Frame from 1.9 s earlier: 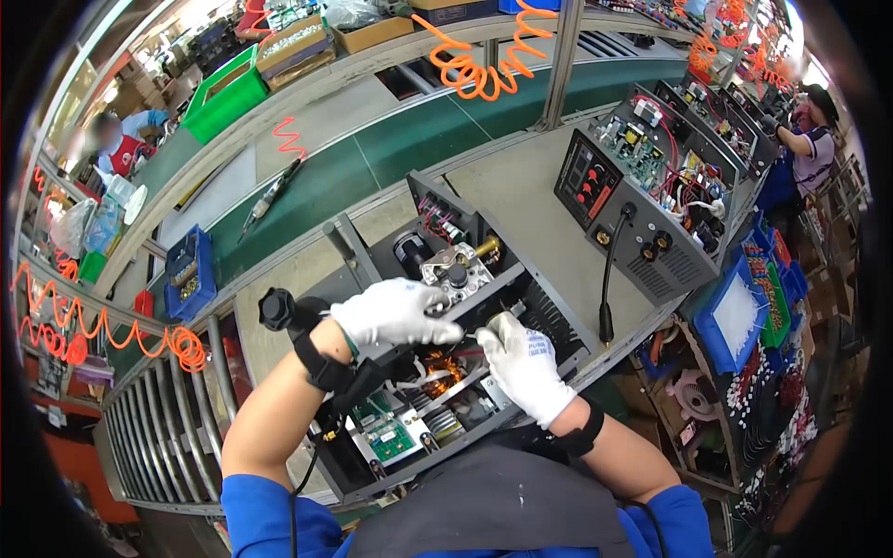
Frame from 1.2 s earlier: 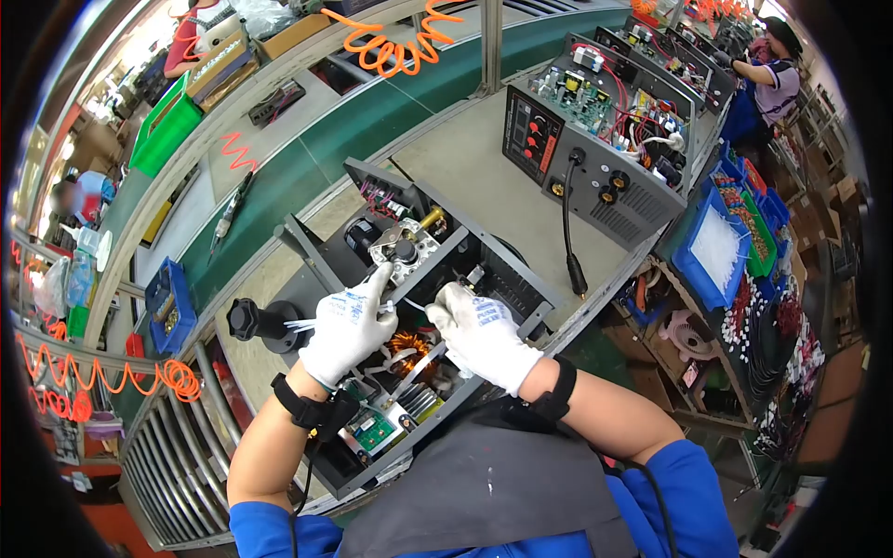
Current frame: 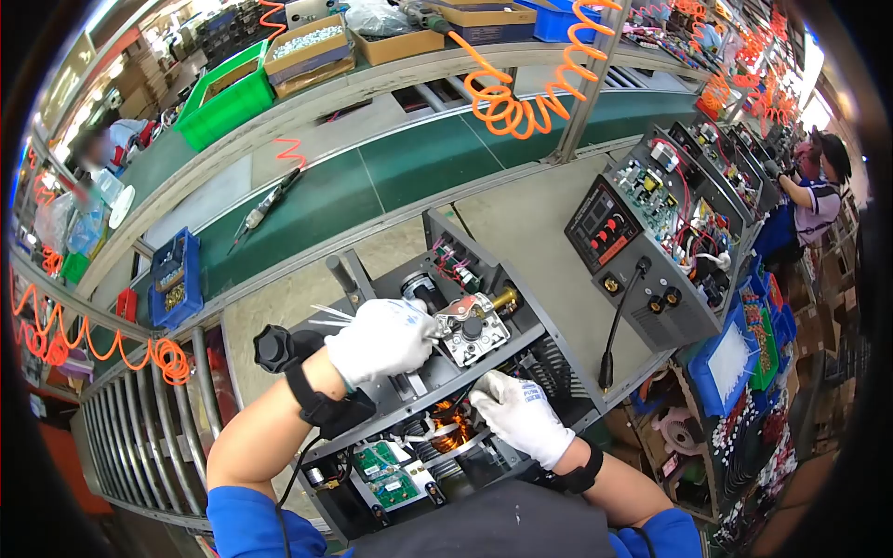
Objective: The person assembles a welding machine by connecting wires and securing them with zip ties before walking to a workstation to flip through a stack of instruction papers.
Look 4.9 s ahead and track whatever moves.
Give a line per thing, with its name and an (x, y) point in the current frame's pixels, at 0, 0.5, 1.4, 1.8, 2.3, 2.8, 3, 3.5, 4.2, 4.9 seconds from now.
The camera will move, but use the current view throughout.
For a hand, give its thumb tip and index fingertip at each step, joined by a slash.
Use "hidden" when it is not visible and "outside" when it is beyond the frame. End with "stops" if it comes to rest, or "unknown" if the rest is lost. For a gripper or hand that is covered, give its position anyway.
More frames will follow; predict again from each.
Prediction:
bunch of white zip ties: (332, 317) (336, 321) (342, 327) (352, 327) (341, 347) (359, 393) (371, 392) hidden hidden hidden
left hand: (428, 340)/(420, 336) (456, 365)/(461, 360) (435, 349)/(455, 341) (446, 354)/(464, 341) (450, 383)/(450, 344) (458, 410)/(478, 382) (471, 404)/(493, 392) (472, 396)/(462, 384) stops

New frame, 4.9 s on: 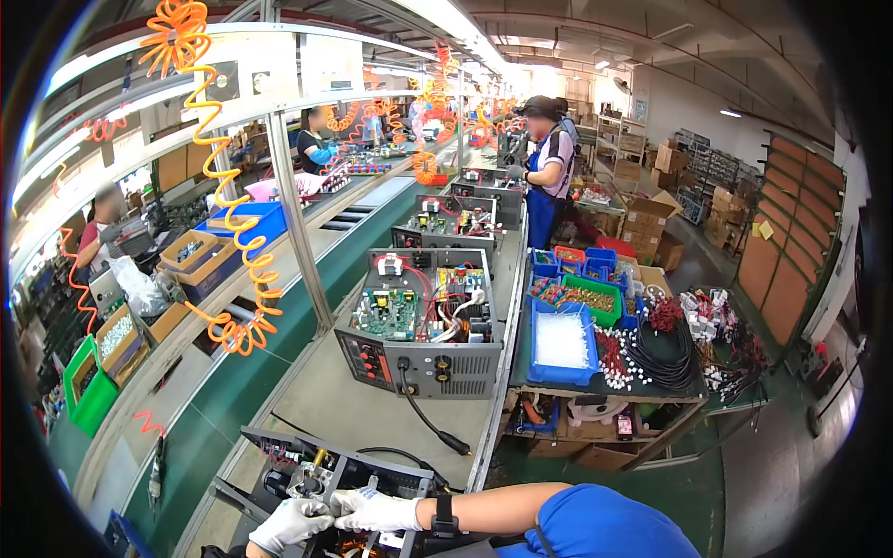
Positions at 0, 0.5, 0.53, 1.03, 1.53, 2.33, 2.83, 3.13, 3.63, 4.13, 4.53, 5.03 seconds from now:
bunch of white zip ties: hidden hidden hidden hidden (254, 551) (235, 543) (217, 535) outside outside hidden hidden hidden
single white zip tie: hidden hidden hidden hidden hidden hidden hidden outside (304, 542) (333, 522) (285, 478) hidden
left hand: (330, 523)/(329, 521) (334, 525)/(330, 521) (335, 525)/(331, 521) (337, 522)/(326, 509) (332, 528)/(313, 511) (227, 495)/(243, 488) (225, 548)/(204, 524) outside/(202, 556) outside (329, 557)/(331, 549) (285, 493)/(290, 489) (257, 460)/(258, 466)
right hand: (339, 523)/(335, 516) (341, 519)/(343, 521) (342, 520)/(345, 522) (349, 524)/(356, 525) (352, 528)/(343, 523) (281, 544)/(269, 529) (261, 546)/outside (282, 541)/(287, 548) (306, 492)/(280, 477) (338, 500)/(325, 496) (292, 466)/(278, 465) (292, 462)/(288, 455)

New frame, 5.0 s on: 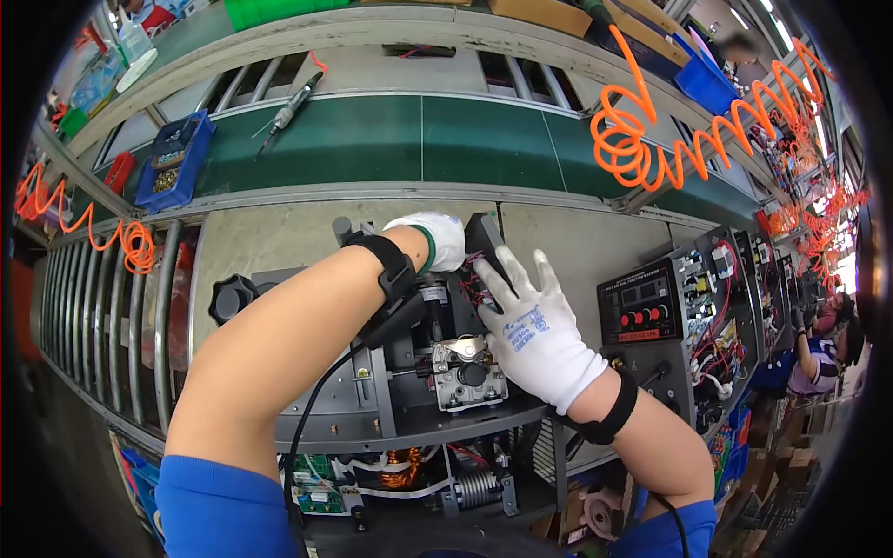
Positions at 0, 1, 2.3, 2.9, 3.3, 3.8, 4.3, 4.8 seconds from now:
bunch of white zip ties: hidden hidden hidden hidden hidden hidden (222, 553) outside
left hand: (448, 260)/(437, 260) (458, 295)/(451, 301) (467, 317)/(458, 311) (468, 299)/(453, 267) (469, 301)/(453, 288) (452, 433)/(466, 411) outside outside
right hand: (493, 332)/(495, 311) (486, 306)/(483, 288) (493, 328)/(493, 314) (492, 367)/(488, 360) (472, 363)/(468, 360) (606, 406)/(567, 355) outside/(280, 546) outside/(304, 535)

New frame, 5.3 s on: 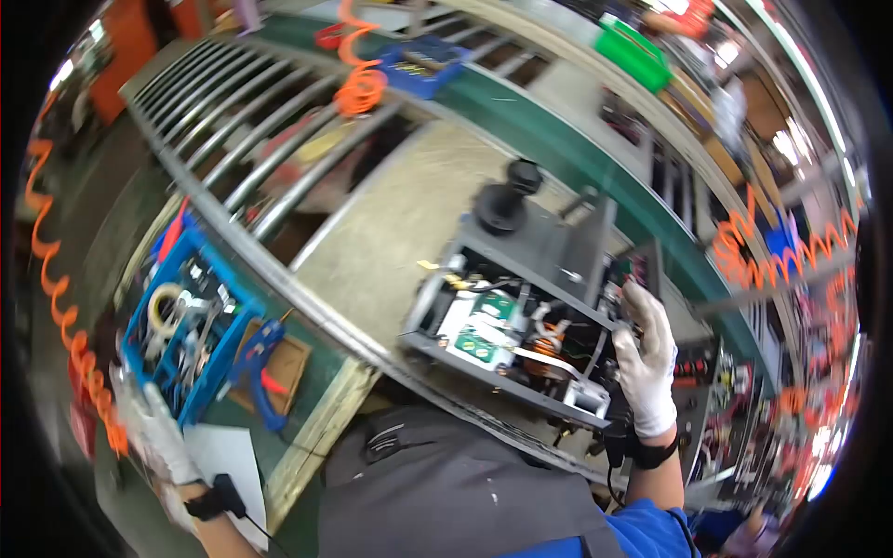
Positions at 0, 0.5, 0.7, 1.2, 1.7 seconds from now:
open grey welding machine with wire feeder: (544, 300) (557, 312) (553, 309) (492, 244) (497, 238)
beige pallet board: (405, 230) (410, 203) (403, 193) (414, 143) (504, 205)
left hand: (156, 389)/(134, 379) (433, 311)/(424, 290) (420, 300)/(409, 284) (420, 273)/(417, 223) (547, 373)/(564, 361)
right hand: (622, 335)/(634, 293) (646, 413)/(637, 398) (645, 406)/(636, 389) (560, 366)/(580, 336) (563, 469)/(559, 465)

